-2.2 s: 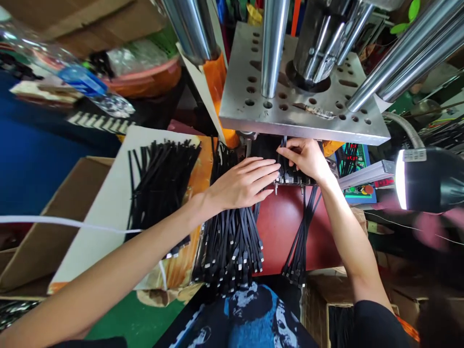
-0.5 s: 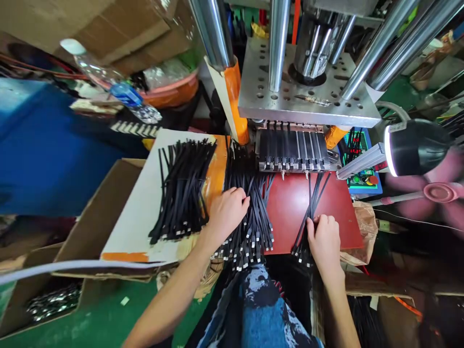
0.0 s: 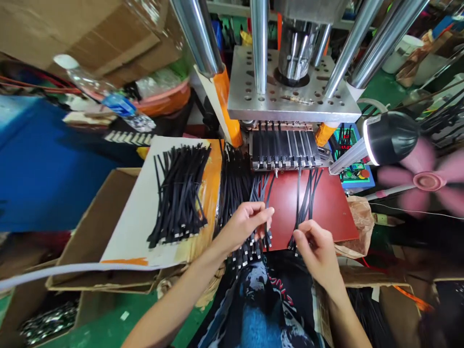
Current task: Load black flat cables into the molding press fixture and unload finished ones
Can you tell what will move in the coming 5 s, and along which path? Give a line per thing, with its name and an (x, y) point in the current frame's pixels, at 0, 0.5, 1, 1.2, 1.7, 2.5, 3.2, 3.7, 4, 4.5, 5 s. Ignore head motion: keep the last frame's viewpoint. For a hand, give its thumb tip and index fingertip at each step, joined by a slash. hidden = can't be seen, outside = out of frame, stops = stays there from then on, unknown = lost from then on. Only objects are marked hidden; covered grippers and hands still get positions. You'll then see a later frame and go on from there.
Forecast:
black flat cable: (269, 198) (296, 222) (295, 219) (290, 219) (291, 215) (293, 145) (290, 139) (292, 155) (291, 150) (289, 143) (289, 143)
black flat cable: (298, 203) (300, 217) (303, 215) (302, 215) (297, 214) (298, 144) (296, 139) (298, 155) (296, 149) (296, 143) (296, 143)
left hand: (276, 210)/(266, 225) (296, 250)/(285, 259) (300, 208)/(303, 213) (300, 210)/(305, 212) (308, 196)/(302, 206) (286, 168)/(294, 161) (296, 176)/(297, 156) (293, 134)/(289, 131) (283, 144)/(284, 144) (263, 198)/(252, 211) (305, 211)/(301, 224)
right hand: (295, 232)/(298, 243) (290, 224)/(282, 228) (295, 221)/(288, 230) (298, 219)/(294, 232) (286, 216)/(297, 231) (286, 136)/(294, 144) (304, 142)/(295, 142) unknown

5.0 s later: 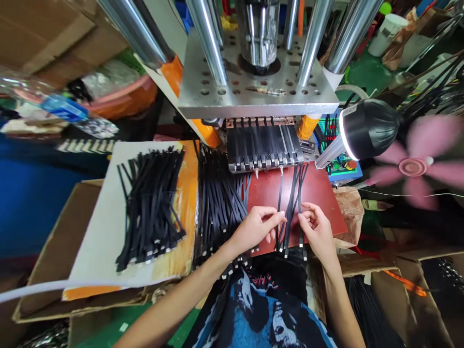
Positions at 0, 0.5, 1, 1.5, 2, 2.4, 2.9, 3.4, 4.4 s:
black flat cable: (280, 208) (283, 208) (285, 219) (285, 217) (277, 216) (281, 155) (285, 143) (286, 137) (284, 138)
black flat cable: (300, 211) (302, 205) (287, 211) (288, 216) (282, 216) (288, 156) (290, 144) (293, 139) (291, 138)
left hand: (288, 213)/(286, 226) (292, 211)/(291, 223) (290, 236)/(283, 248) (287, 212)/(286, 217) (281, 200)/(280, 204) (274, 134)/(273, 140) (280, 168)/(286, 159) (290, 173)/(293, 155) (291, 177)/(292, 156)
right hand: (298, 214)/(300, 205) (298, 214)/(297, 217) (285, 215)/(278, 220) (281, 221)/(280, 230) (273, 222)/(278, 231) (288, 188)/(305, 199) (277, 131)/(288, 143) (289, 131)/(289, 131) (297, 156)/(289, 154)

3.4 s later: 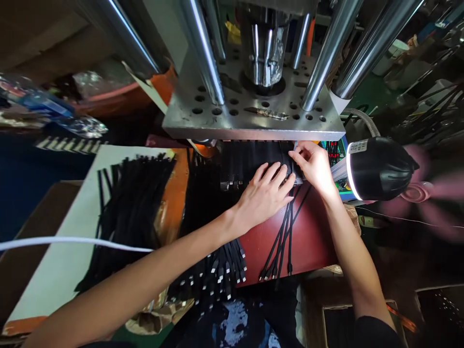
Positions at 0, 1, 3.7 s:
left hand: (289, 196)/(293, 176) (289, 200)/(292, 177) (214, 290)/(218, 293)
right hand: (291, 151)/(291, 151) (297, 179)/(289, 174) (293, 292)/(290, 294)

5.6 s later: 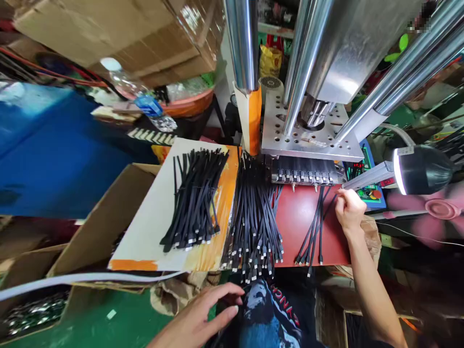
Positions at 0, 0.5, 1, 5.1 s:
left hand: (233, 304)/(238, 292) (226, 243)/(229, 239) (226, 238)/(225, 233) unknown

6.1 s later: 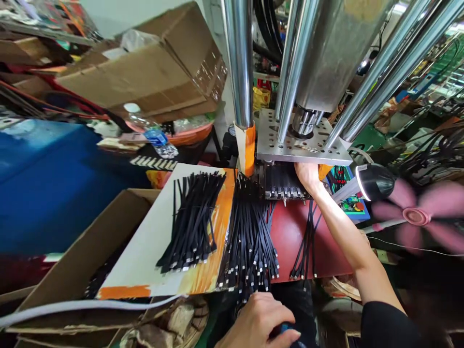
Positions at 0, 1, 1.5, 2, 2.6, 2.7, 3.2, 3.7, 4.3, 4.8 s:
bunch of molded black cables: (285, 178) (301, 268) (294, 311) (207, 226) (196, 216) stops
black flat cable: hidden hidden hidden hidden hidden (275, 238) (275, 246) (294, 245) (294, 244) (293, 249)
left hand: (295, 346)/(298, 331) (316, 313)/(309, 341) outside unknown
right hand: (293, 158)/(286, 162) (407, 237)/(397, 237) unknown

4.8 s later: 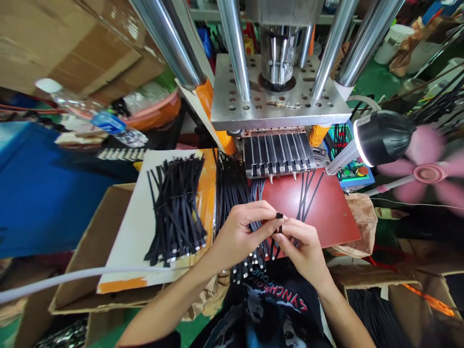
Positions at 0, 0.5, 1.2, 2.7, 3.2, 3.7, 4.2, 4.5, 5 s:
black flat cable: (276, 235) (262, 192) (249, 151) stops
black flat cable: (281, 235) (261, 171) (256, 152) (259, 150) stops
black flat cable: hidden (265, 224) (265, 224) (268, 223) (280, 228) (299, 249) (279, 235) (280, 233) (276, 227)
black flat cable: hidden hidden hidden hidden (302, 225) (308, 236) (284, 236) (298, 235) (280, 228)
right hand: (275, 233)/(275, 244) (260, 178)/(277, 189) (252, 145)/(256, 150) (282, 241)/(283, 246) (295, 260)/(296, 276) (302, 270)/(298, 265) (284, 248)/(288, 261) (295, 241)/(284, 236) (273, 227)/(272, 234)

